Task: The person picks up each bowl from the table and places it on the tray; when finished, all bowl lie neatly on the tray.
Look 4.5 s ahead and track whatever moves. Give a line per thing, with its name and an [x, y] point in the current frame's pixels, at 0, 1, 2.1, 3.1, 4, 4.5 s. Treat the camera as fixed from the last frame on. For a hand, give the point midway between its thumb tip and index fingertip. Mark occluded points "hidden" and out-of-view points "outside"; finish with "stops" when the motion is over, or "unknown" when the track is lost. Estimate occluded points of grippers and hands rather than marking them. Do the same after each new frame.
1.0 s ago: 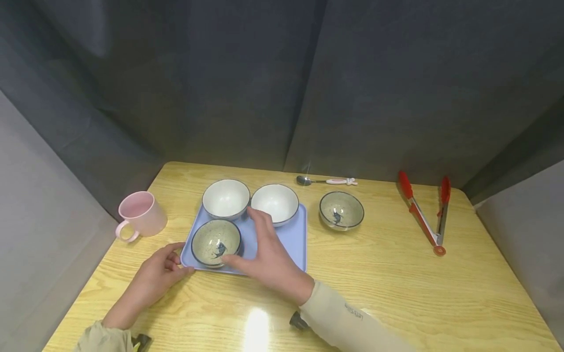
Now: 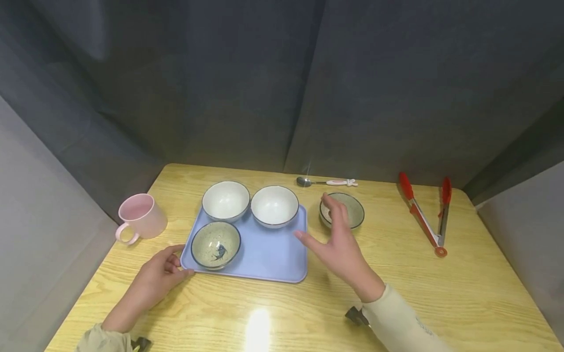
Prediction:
right hand: [318, 212] [358, 210] [352, 213] [353, 213] [354, 215] [349, 215]

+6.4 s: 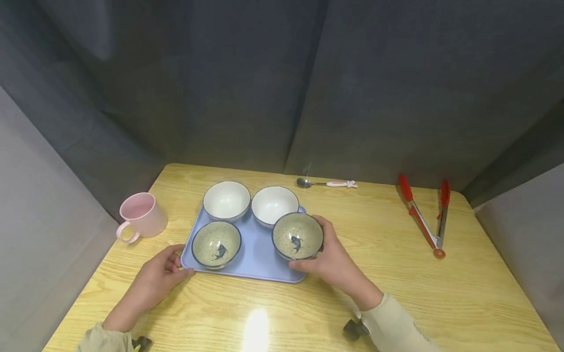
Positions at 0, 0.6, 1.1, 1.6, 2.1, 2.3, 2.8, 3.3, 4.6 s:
green bowl with blue fish pattern: [297, 237] [287, 242] [277, 250] [272, 254] [269, 253] stops
right hand: [309, 237] [301, 241] [290, 250] [285, 255] [282, 253] [282, 253] [281, 253] [282, 252] [286, 249]

